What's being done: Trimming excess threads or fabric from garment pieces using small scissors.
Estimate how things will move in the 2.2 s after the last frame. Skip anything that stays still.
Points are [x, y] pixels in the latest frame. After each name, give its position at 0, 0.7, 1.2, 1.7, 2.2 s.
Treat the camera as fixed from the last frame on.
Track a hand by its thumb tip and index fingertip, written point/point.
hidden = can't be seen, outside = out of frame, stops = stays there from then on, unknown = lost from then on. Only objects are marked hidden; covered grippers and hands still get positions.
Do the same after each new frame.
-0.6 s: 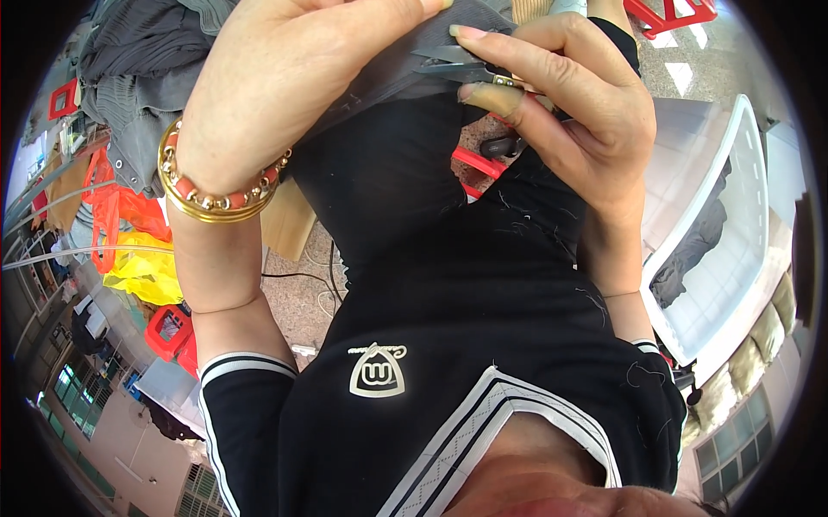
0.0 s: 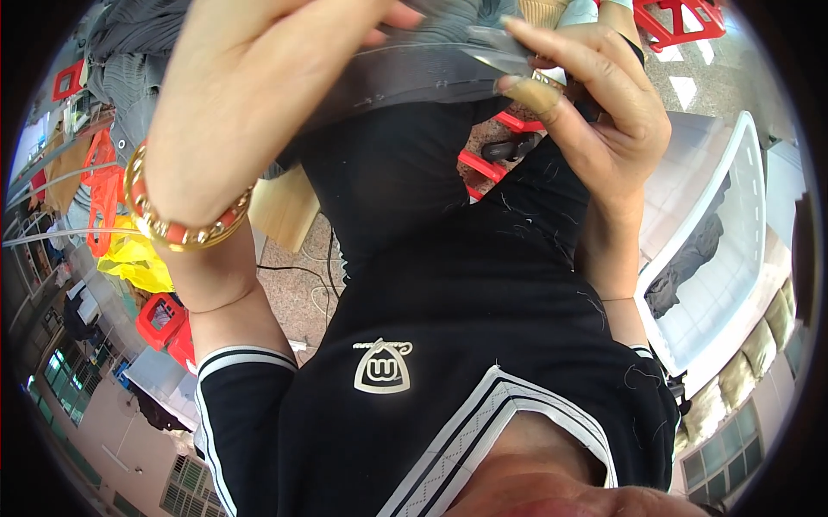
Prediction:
small thread snips: [517, 61] [430, 97] [434, 91] [505, 64] [653, 66]
gray ribbed garment with dark waistband: [408, 58] [349, 76] [354, 72] [358, 58] [445, 48]
left hand: outside [268, 117]/[265, 89] [270, 127]/[269, 98] [253, 125]/[268, 107] [286, 87]/[309, 66]
right hand: [509, 86]/[512, 28] [440, 126]/[414, 67] [449, 115]/[426, 68] [465, 91]/[473, 53] [622, 76]/[625, 51]

